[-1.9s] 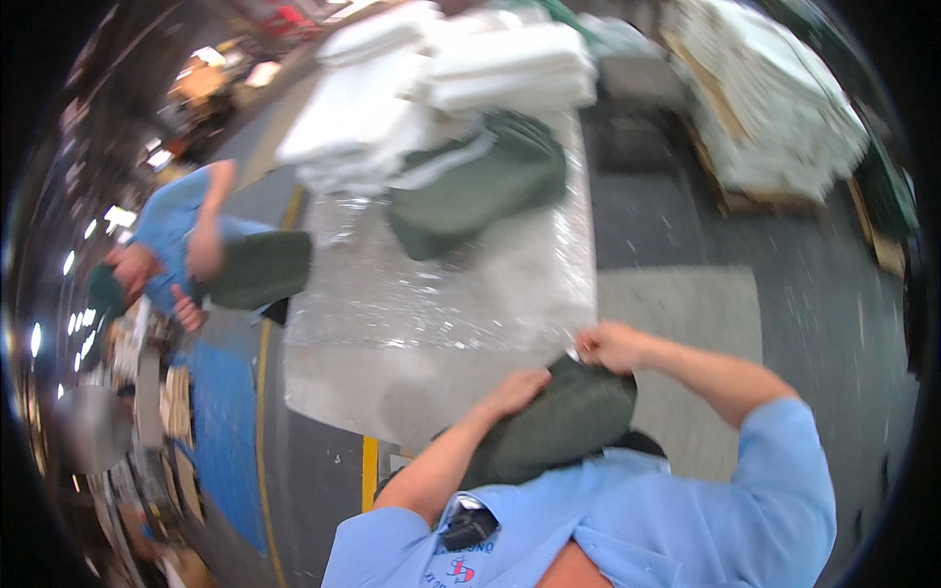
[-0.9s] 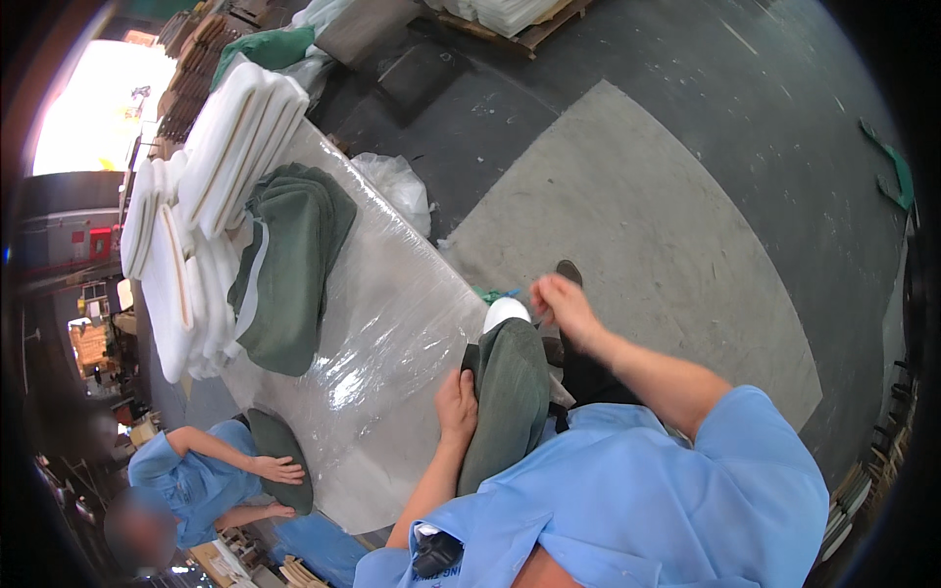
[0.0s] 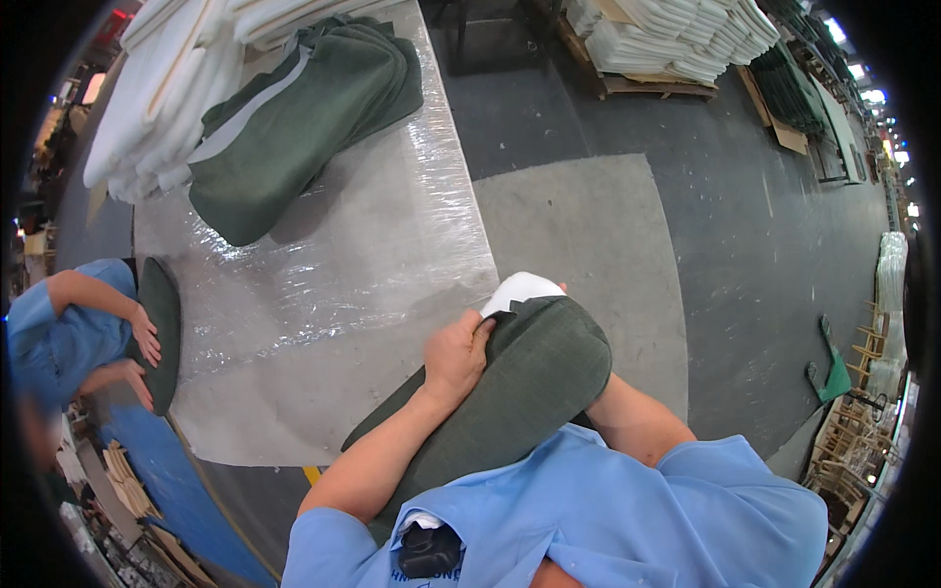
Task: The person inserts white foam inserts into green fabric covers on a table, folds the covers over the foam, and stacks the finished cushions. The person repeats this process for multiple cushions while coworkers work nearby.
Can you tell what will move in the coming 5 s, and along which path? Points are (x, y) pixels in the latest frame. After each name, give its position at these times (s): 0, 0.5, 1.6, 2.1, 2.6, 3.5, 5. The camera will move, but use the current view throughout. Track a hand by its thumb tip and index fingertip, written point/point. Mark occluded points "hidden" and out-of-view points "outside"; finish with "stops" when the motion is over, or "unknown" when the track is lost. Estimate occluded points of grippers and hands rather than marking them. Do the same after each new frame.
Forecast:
foam cushion in green fabric cover: (500, 404) (511, 391) (460, 377) (489, 389) (490, 387) (490, 399) (516, 375)
left hand: (489, 322)/(479, 329) (495, 317)/(485, 325) (459, 312)/(464, 319) (497, 304)/(486, 313) (506, 293)/(491, 303) (550, 292)/(539, 290) (543, 273)/(544, 273)
right hand: (568, 281)/(514, 298) (560, 297)/(520, 321) (529, 298)/(502, 316) (493, 314)/(499, 312) (487, 319)/(490, 313) (560, 289)/(566, 293) (515, 311)/(509, 315)

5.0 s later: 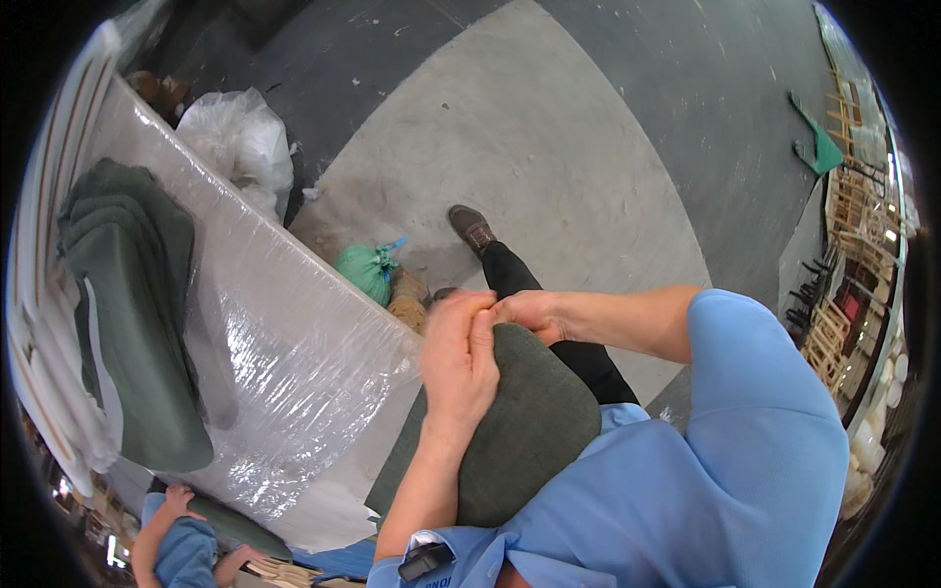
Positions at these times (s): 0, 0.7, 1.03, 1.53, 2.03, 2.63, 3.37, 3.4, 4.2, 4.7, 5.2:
foam cushion in green fabric cover: (512, 434) (507, 432) (507, 436) (497, 431) (487, 437) (463, 440) (491, 437) (490, 437) (466, 424) (342, 505) (407, 483)
left hand: (483, 313)/(485, 305) (484, 272)/(487, 237) (493, 252)/(498, 221) (457, 360)/(460, 306) (461, 441)/(451, 393) (437, 446)/(418, 400) (447, 443)/(439, 398) (447, 441)/(439, 397) (460, 566)/(469, 549) (391, 587)/(346, 536) (421, 545)/(376, 518)
right hand: (475, 326)/(471, 334) (537, 237)/(487, 244) (527, 255)/(489, 249) (501, 252)/(473, 261) (430, 306)/(435, 322) (444, 265)/(421, 280) (478, 270)/(449, 322) (477, 268)/(448, 318) (503, 293)/(485, 287) (519, 403)/(479, 334) (471, 385)/(472, 358)

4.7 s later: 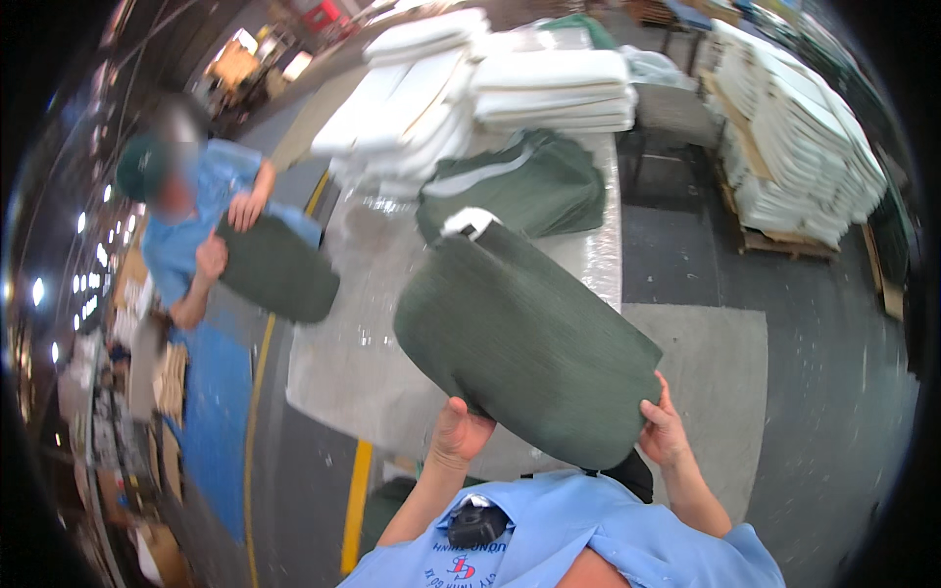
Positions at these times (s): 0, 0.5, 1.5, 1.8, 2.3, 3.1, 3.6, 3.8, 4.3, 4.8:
foam cushion in green fabric cover: (526, 345) (569, 375) (588, 425) (587, 426) (582, 425) (587, 444) (583, 451) (601, 465) (586, 470) (582, 441)
left hand: (460, 402)/(481, 363) (548, 391)/(550, 357) (656, 417)/(649, 412) (649, 415)/(642, 411) (633, 418)/(630, 406) (655, 418)/(644, 421) (642, 404)/(626, 408) (662, 413)/(645, 416) (637, 415)/(622, 421) (640, 404)/(625, 409)
right hand: (643, 405)/(649, 371) (622, 390)/(627, 388) (628, 425)/(616, 423) (632, 424)/(620, 416) (633, 422)/(622, 415) (650, 420)/(632, 415) (635, 406)/(621, 408) (649, 416)/(640, 412) (613, 427)/(608, 428) (650, 414)/(636, 418)

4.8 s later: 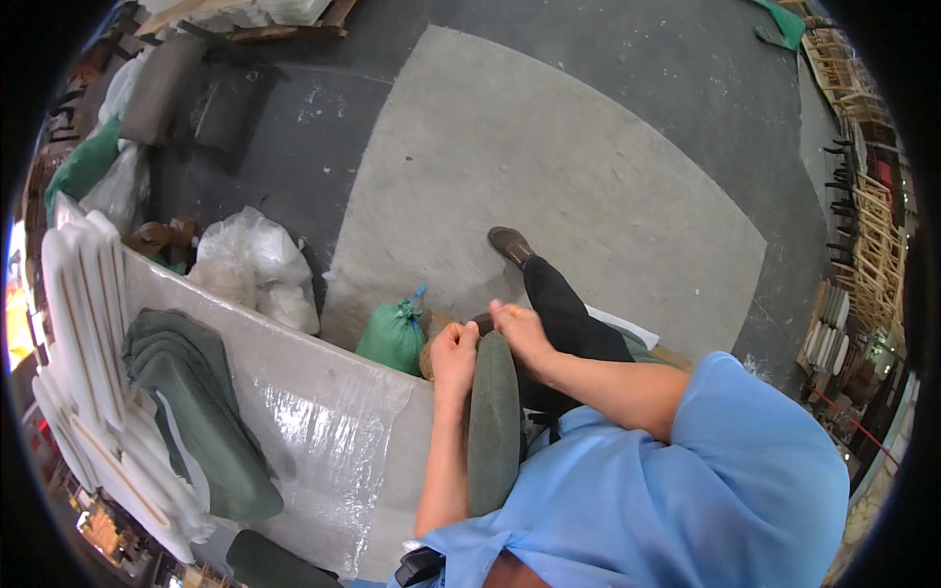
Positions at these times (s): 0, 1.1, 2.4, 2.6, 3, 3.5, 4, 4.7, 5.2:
foam cushion in green fabric cover: (494, 423) (503, 439) (493, 427) (491, 433) (495, 430) (507, 432) (492, 422) (332, 546) (482, 534)
left hand: (471, 320)/(471, 344) (428, 389)/(430, 377) (457, 469)/(473, 463) (450, 473)/(469, 466) (454, 462)/(474, 460) (473, 477)/(489, 474) (489, 491)/(486, 494) (504, 517)/(475, 503) (482, 550)/(468, 523)
right hand: (490, 301)/(489, 322) (460, 290)/(473, 340) (389, 415)/(401, 400) (390, 418)/(404, 403) (394, 411)/(415, 404) (397, 414)/(409, 398) (362, 392)/(360, 377) (312, 578)/(263, 499) (498, 525)/(453, 562)

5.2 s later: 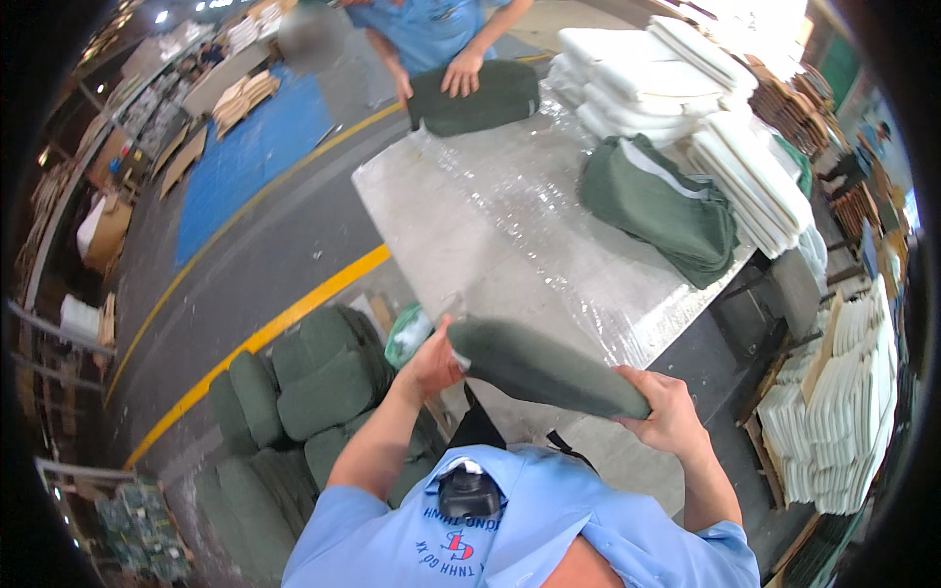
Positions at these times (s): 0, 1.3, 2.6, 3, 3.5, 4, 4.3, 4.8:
foam cushion in green fabric cover: (544, 367) (549, 412) (552, 409) (554, 413) (549, 418) (566, 390) (552, 393) (551, 389)
left hand: (450, 317)/(490, 332) (500, 352)/(491, 359) (466, 411)/(429, 409) (449, 396)/(426, 408) (450, 376)/(439, 396) (429, 382)/(456, 395) (434, 373)/(462, 379) (456, 355)/(462, 363)
right hand: (626, 419)/(619, 370) (564, 341)/(570, 341) (620, 385)/(645, 391) (621, 374)/(638, 399) (616, 356)/(627, 379) (688, 351)/(649, 358) (674, 351)/(648, 356) (651, 363)/(640, 365)

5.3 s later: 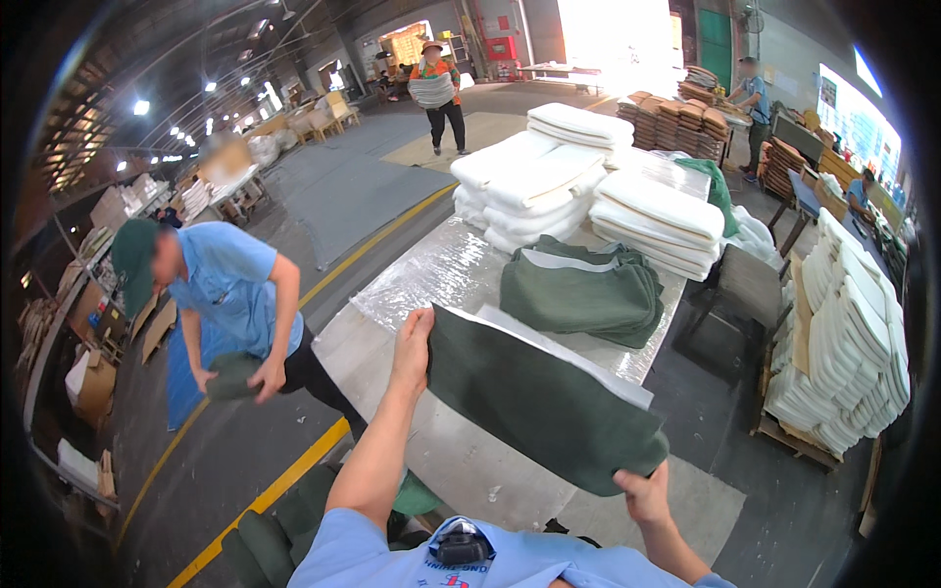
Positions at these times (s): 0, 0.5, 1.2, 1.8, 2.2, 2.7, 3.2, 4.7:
foam cushion in green fabric cover: (541, 397) (515, 434) (509, 426) (518, 423) (512, 425) (517, 427) (515, 425) (503, 433)
left hand: (426, 314)/(438, 315) (463, 328)/(471, 331) (472, 324)/(479, 327) (481, 320)/(489, 326) (476, 323)/(485, 329) (479, 323)/(487, 329) (479, 323)/(486, 329) (523, 297)/(536, 319)
right hand: (613, 477)/(637, 426) (534, 534)/(553, 469) (534, 520)/(528, 479) (545, 510)/(543, 473) (539, 512)/(534, 473) (548, 514)/(542, 476) (547, 511)/(536, 473) (479, 347)/(475, 351)

